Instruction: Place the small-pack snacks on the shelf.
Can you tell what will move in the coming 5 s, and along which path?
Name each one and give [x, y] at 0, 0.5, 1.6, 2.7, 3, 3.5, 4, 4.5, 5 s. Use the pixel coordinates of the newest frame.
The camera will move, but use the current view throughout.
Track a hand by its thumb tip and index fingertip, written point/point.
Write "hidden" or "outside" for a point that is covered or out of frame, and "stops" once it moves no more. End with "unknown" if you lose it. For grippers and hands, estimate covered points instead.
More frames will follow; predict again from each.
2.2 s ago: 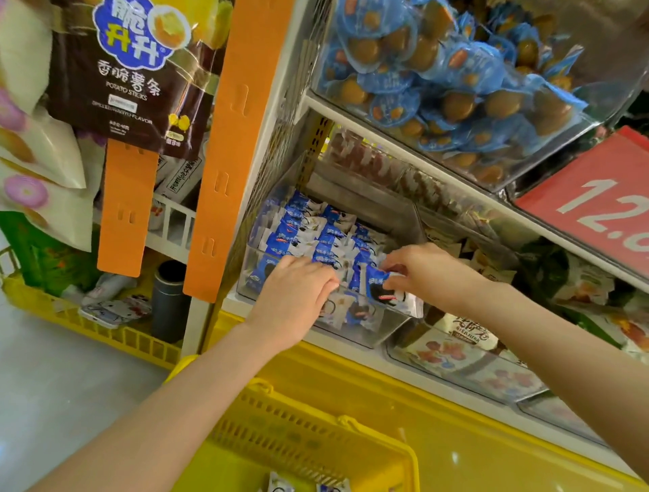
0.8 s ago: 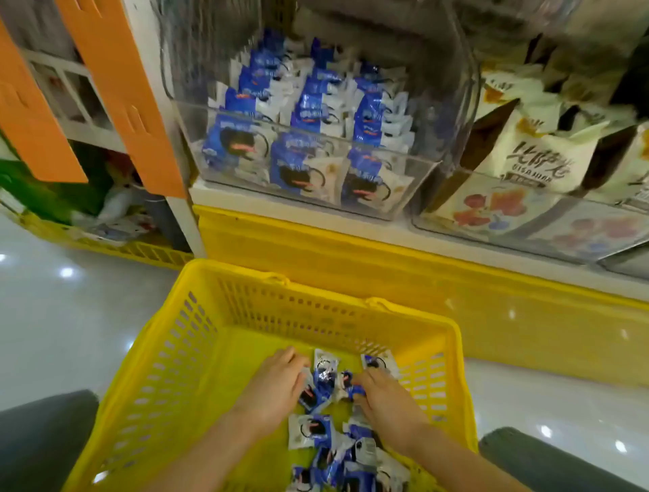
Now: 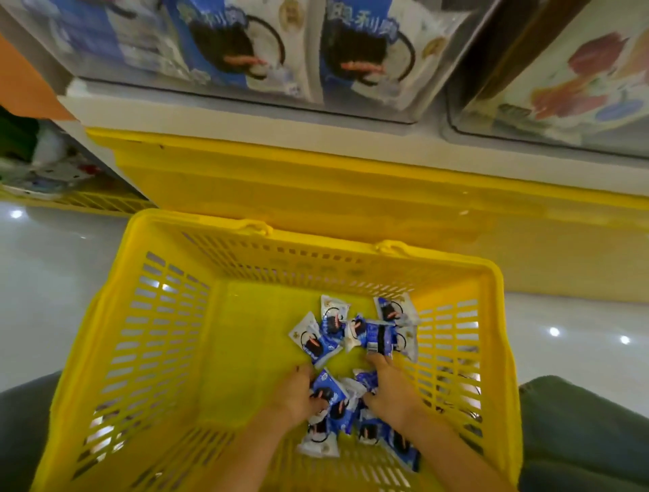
blue and white Oreo packet: [327, 392] [315, 360] outside outside hidden hidden outside outside outside
blue and white Oreo packet: [367, 381] [354, 338] hidden outside stops
left hand: [326, 398]/[314, 371] [328, 346]/[332, 333] outside outside unknown
right hand: [360, 389]/[362, 350] [347, 327]/[351, 302] unknown

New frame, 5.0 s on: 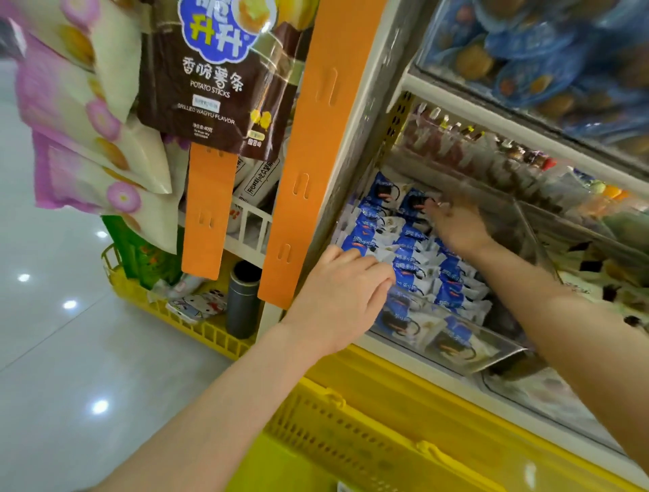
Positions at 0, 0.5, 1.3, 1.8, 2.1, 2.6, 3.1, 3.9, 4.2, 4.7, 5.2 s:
blue and white Oreo packet: hidden outside outside outside outside outside outside [382, 468] [412, 420] [258, 273] [245, 241]
blue and white Oreo packet: hidden outside outside outside outside outside outside [401, 471] [422, 392] [320, 274] [305, 257]
blue and white Oreo packet: hidden hidden outside outside outside outside outside [431, 487] [492, 406] [412, 203] [394, 191]
left hand: [390, 273]/[391, 280] [390, 352]/[394, 330] outside/[316, 491] outside outside outside outside [394, 453]/[375, 424] [405, 359]/[395, 326] [339, 256]/[326, 232] [322, 249]/[313, 229]
right hand: [425, 199]/[430, 213] [471, 389]/[467, 342] outside outside outside outside outside [432, 491]/[441, 462] [496, 415]/[494, 386] [415, 201]/[426, 201] [390, 193]/[397, 182]

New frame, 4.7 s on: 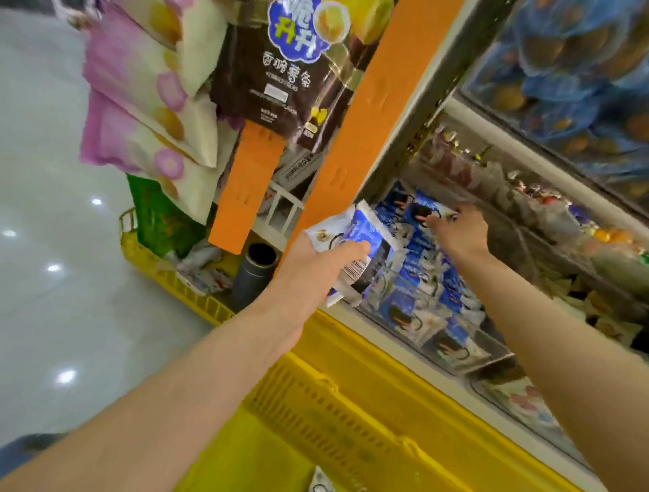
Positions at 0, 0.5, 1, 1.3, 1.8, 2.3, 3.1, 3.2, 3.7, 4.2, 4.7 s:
blue and white Oreo packet: [330, 236] [320, 232] [325, 247] [345, 296] [352, 273] [357, 249] [383, 256] [395, 271] [422, 306] [501, 246] [468, 242]
blue and white Oreo packet: [360, 254] [347, 247] [355, 262] [368, 293] [409, 267] [441, 228] [435, 224] stops
blue and white Oreo packet: [428, 213] [409, 200] [402, 202] stops
left hand: [371, 244]/[357, 223] [350, 238]/[342, 220] [358, 251]/[350, 241] [348, 260]/[363, 272] [356, 252]/[347, 249] [366, 247]/[357, 224] [386, 265]/[384, 235] [398, 278]/[397, 244] [447, 308]/[449, 279] [416, 287]/[407, 281] [410, 274]/[399, 281]
right hand: [431, 211]/[440, 213] [406, 202]/[413, 193] [409, 226]/[413, 217] [347, 322]/[376, 271] [421, 249]/[398, 265] [439, 224]/[454, 230] [439, 210]/[431, 215] [424, 231]/[417, 224] [421, 324]/[419, 290] [495, 240]/[507, 227] [467, 241]/[470, 227]

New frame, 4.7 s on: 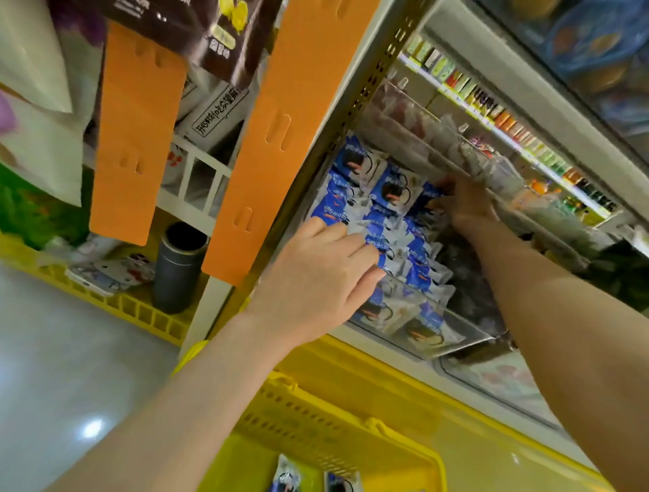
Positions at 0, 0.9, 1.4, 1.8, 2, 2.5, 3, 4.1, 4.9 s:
blue and white Oreo packet: hidden outside outside outside outside outside outside outside [307, 307]
blue and white Oreo packet: hidden hidden outside outside outside outside outside outside [441, 222]
left hand: [381, 261]/[365, 267] [382, 301]/[387, 262] [180, 414]/[178, 378] [156, 409]/[150, 415] [156, 409]/[152, 414] outside/[245, 452] outside outside/[286, 464] [310, 282]/[298, 264]
right hand: [430, 205]/[432, 189] [440, 316]/[430, 278] [340, 471]/[341, 430] outside/[301, 463] outside/[290, 469] outside outside outside [441, 213]/[433, 217]

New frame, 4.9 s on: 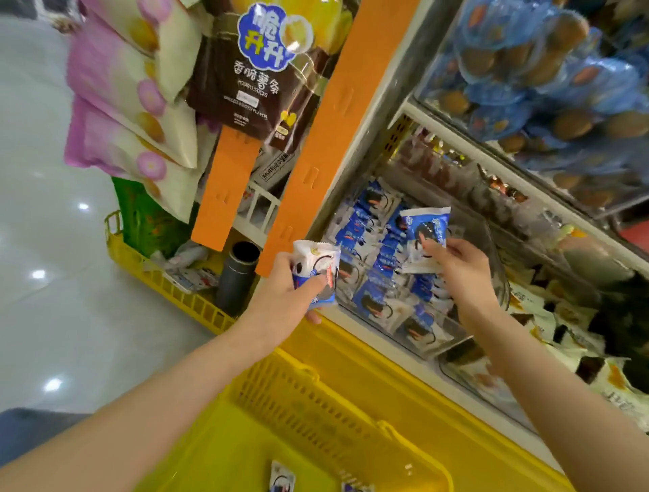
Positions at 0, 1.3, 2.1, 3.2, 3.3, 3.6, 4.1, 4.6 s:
blue and white Oreo packet: [315, 272] [336, 255] [454, 250] [439, 239] [435, 237] [444, 244] stops
blue and white Oreo packet: [425, 239] [375, 206] stops
left hand: [324, 270]/[317, 259] [336, 259]/[334, 242] [392, 278]/[391, 250] [379, 265]/[366, 270] [376, 266]/[369, 266] [378, 285]/[378, 260] [326, 437]/[327, 420] [277, 479]/[276, 456]
right hand: [426, 234]/[424, 238] [376, 228]/[369, 223] [449, 249]/[467, 230] [431, 233]/[443, 226] [432, 241]/[437, 233] [436, 342]/[437, 308] [381, 474]/[380, 454] outside/[372, 489]

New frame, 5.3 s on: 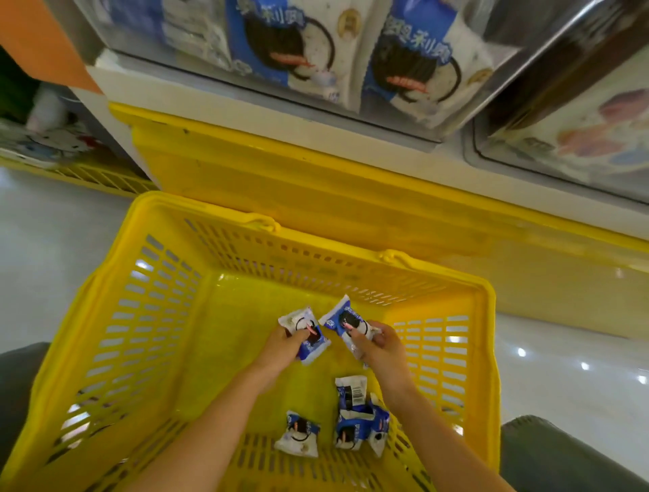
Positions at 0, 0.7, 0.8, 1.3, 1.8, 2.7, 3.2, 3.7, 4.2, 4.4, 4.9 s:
blue and white Oreo packet: [305, 335] [277, 324] [276, 324] [275, 312] [196, 227] hidden hidden hidden hidden outside outside
blue and white Oreo packet: [348, 325] [300, 345] [299, 344] [300, 335] [254, 286] hidden hidden hidden hidden outside outside
blue and white Oreo packet: hidden [370, 349] [370, 350] [356, 343] [381, 234] outside hidden hidden hidden hidden hidden
left hand: [306, 332]/[310, 327] [307, 335]/[298, 312] [307, 334]/[297, 310] [308, 327]/[296, 302] [273, 257]/[267, 203] unknown
right hand: [349, 330]/[361, 322] [370, 349]/[374, 324] [370, 351]/[375, 330] [343, 339]/[358, 318] [374, 226]/[389, 182] outside unknown

